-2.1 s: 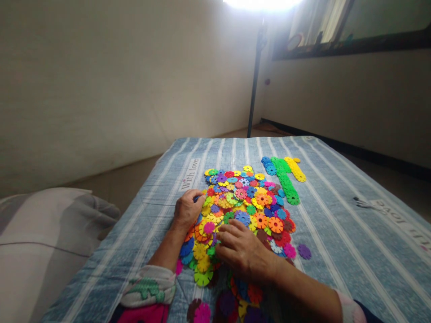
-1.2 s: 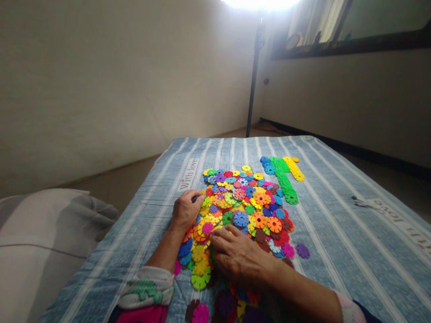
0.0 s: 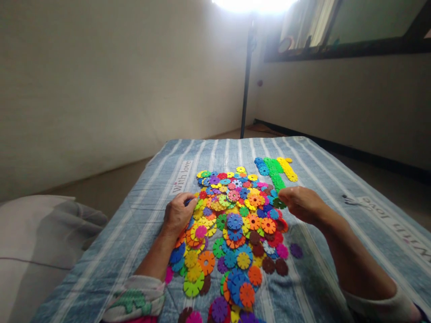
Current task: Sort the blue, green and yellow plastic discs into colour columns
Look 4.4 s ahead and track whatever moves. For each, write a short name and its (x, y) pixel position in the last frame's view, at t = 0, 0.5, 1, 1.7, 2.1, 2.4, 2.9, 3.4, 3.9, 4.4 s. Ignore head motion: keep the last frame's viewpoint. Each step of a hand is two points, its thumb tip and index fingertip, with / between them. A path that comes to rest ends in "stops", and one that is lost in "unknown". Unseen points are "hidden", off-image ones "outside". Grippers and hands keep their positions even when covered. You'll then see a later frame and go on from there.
green plastic disc: (279, 203) (285, 206) (297, 199) (289, 202) stops
right hand: (289, 201)/(288, 209) (290, 206)/(289, 213) (302, 200)/(295, 204) (295, 200)/(285, 190) (290, 204)/(285, 193) (291, 204)/(285, 193) (282, 205)/(274, 194) (258, 218)/(256, 218) (244, 214)/(244, 214) (244, 214)/(242, 219)

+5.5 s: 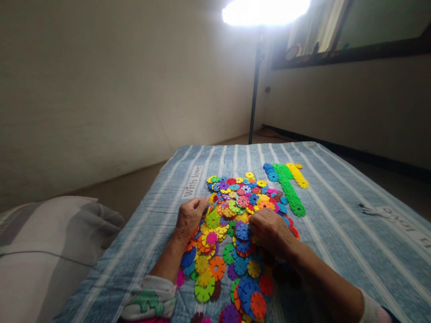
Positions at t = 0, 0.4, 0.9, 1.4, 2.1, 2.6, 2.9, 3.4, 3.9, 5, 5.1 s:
right hand: (254, 221)/(255, 231) (254, 222)/(255, 232) (254, 222)/(256, 232) (259, 219)/(258, 227) (288, 219)/(291, 224) (290, 217)/(293, 222) (289, 218)/(292, 222) stops

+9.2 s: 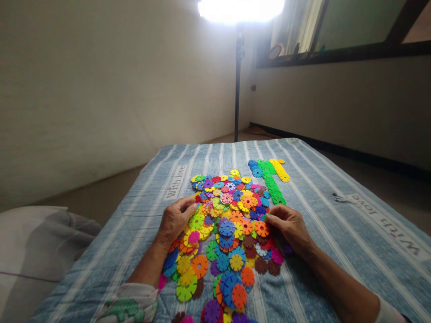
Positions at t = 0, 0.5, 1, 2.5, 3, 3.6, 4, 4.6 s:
left hand: (197, 206)/(196, 203) (197, 206)/(196, 203) (197, 205)/(196, 203) (197, 205)/(196, 203) (196, 203)/(196, 202) (194, 200)/(194, 201) (203, 201)/(202, 199) outside/(260, 289)

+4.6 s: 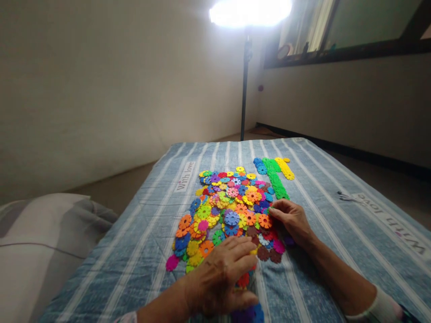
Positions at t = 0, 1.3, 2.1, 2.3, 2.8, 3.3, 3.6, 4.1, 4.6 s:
pile of multicoloured plastic discs: (229, 227) (233, 222) (231, 218) (231, 217) (228, 213) stops
left hand: (257, 307)/(260, 270) (234, 220)/(239, 212) (234, 272)/(237, 249) (233, 250)/(236, 237) (234, 229)/(236, 218) (234, 209)/(235, 204) (232, 202)/(234, 197) (232, 201)/(231, 199) (235, 215)/(237, 207)

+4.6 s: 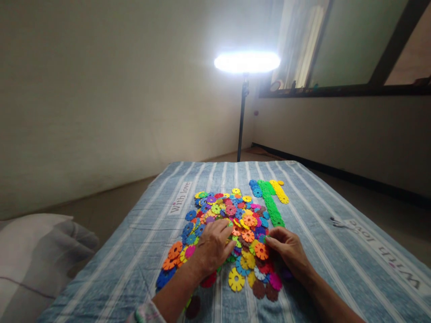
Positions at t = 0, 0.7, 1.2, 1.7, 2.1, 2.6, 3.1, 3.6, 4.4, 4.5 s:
green plastic disc: (264, 239) (263, 240) (265, 233) (274, 187) (271, 190) stops
left hand: (233, 242)/(235, 233) (195, 214)/(195, 211) (193, 212)/(194, 209) unknown
right hand: (265, 238)/(269, 242) (265, 238)/(269, 243) (267, 233)/(269, 239) (278, 187)/(275, 190) (273, 190)/(271, 193) (273, 189)/(271, 191) (277, 193)/(274, 193) (252, 232)/(247, 231) (209, 275)/(209, 265) (211, 271)/(210, 259)

